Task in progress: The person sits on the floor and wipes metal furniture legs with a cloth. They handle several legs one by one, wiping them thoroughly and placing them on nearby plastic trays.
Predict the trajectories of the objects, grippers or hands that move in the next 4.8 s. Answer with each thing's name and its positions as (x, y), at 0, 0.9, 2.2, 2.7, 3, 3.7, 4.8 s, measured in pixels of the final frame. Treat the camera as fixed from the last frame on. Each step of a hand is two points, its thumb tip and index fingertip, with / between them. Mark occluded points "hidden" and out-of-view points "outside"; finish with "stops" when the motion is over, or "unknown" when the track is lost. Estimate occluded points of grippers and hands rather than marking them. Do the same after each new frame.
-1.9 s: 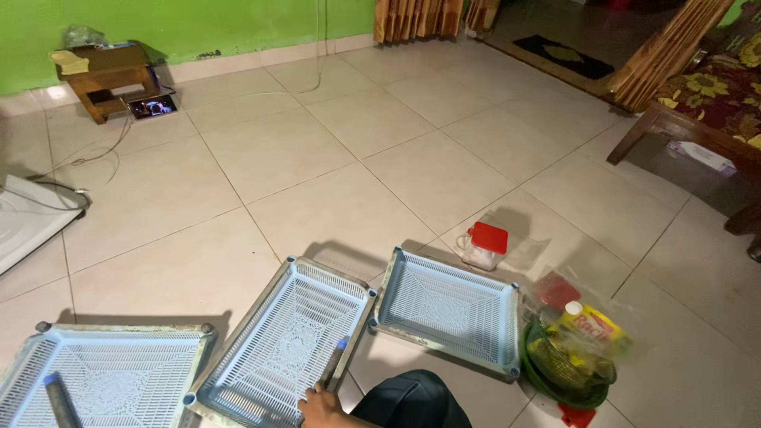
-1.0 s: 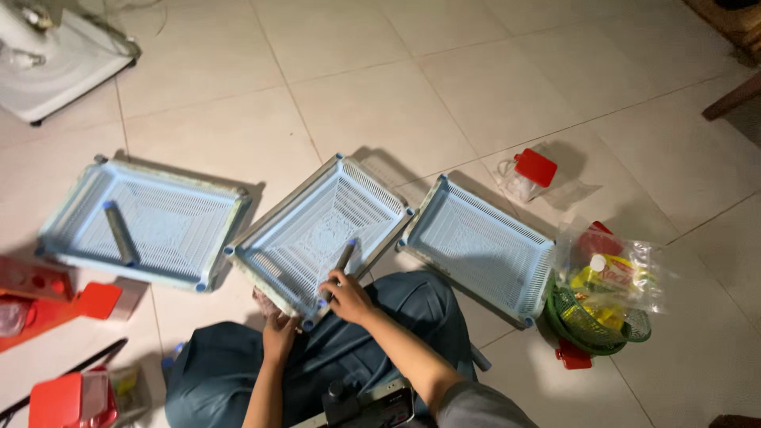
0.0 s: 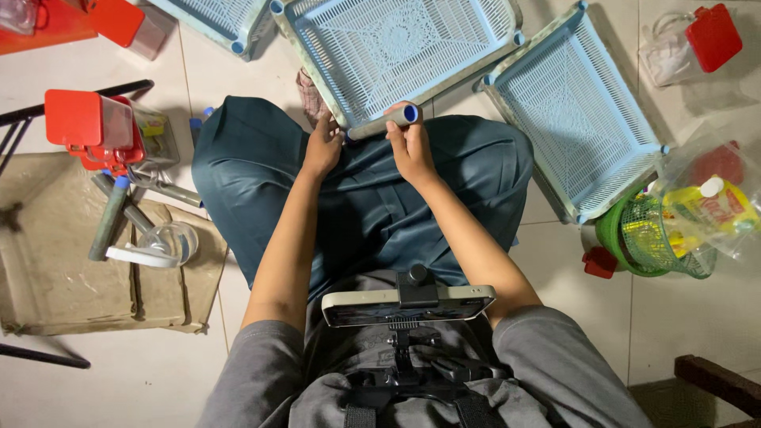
light blue perforated plastic tray: (402, 36) (407, 33) (418, 39) (417, 34) (412, 26) outside outside
gray metal leg with blue tip: (383, 124) (369, 122) (371, 129) (375, 135) (379, 129) (421, 91) (499, 103)
gray metal leg with blue tip: (195, 133) (195, 133) (195, 133) (195, 133) (195, 133) (195, 133) (100, 143)
left hand: (341, 134)/(332, 109) (349, 141)/(352, 122) (351, 125)/(354, 128) (354, 128)/(358, 132) (356, 128)/(362, 130) (364, 126)/(356, 117) (198, 151)/(173, 138)
right hand: (391, 124)/(395, 109) (355, 133)/(360, 114) (367, 109)/(362, 134) (355, 134)/(369, 150) (367, 112)/(378, 144) (435, 65)/(433, 88) (324, 128)/(322, 76)

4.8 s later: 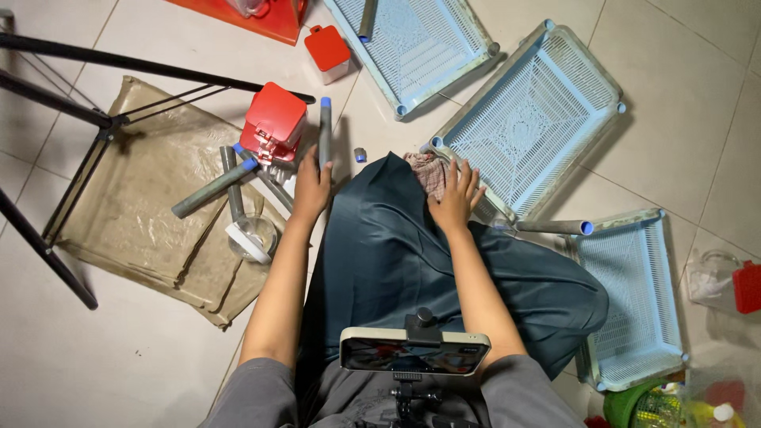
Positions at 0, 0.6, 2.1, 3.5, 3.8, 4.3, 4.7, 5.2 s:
light blue perforated plastic tray: (528, 125) (544, 142) (536, 154) (531, 158) (535, 161) (531, 155) (536, 160) (539, 161)
gray metal leg with blue tip: (325, 140) (480, 188) (513, 208) (507, 210) (495, 208) (530, 217) (502, 210) (506, 211)
left hand: (330, 166)/(317, 147) (427, 168)/(418, 154) (478, 198)/(471, 198) (479, 199)/(468, 204) (464, 208)/(459, 207) (483, 199)/(471, 200) (473, 203)/(463, 207) (470, 210)/(465, 207)
right hand: (432, 195)/(456, 159) (463, 215)/(482, 193) (453, 230)/(479, 208) (447, 228)/(476, 211) (447, 231)/(476, 212) (449, 223)/(472, 209) (446, 231)/(475, 211) (446, 231)/(474, 211)

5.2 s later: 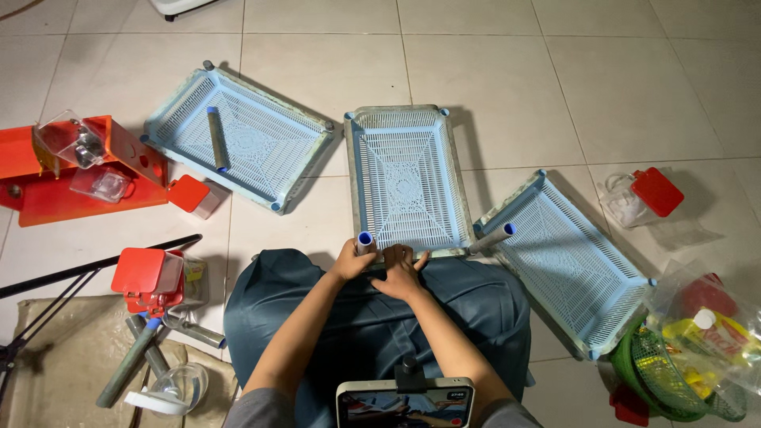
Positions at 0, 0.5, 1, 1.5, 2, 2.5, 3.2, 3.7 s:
light blue perforated plastic tray: (407, 185) (378, 180) (372, 178) (394, 176) (358, 175) (361, 174) (370, 180) (374, 179)
gray metal leg with blue tip: (364, 245) (318, 232) (320, 235) (379, 246) (382, 249) (383, 251) (380, 261) (376, 258)
left hand: (377, 254)/(372, 254) (333, 236)/(322, 237) (333, 246)/(323, 242) (379, 269)/(371, 249) (379, 271)/(371, 253) (371, 254)/(350, 239) (369, 253)/(339, 234) (366, 254)/(347, 237)
right hand: (371, 283)/(384, 253) (385, 258)/(391, 243) (376, 278)/(379, 241) (358, 246)/(369, 253) (362, 254)/(377, 260) (368, 234)/(379, 251) (358, 265)/(373, 270) (355, 259)/(369, 261)

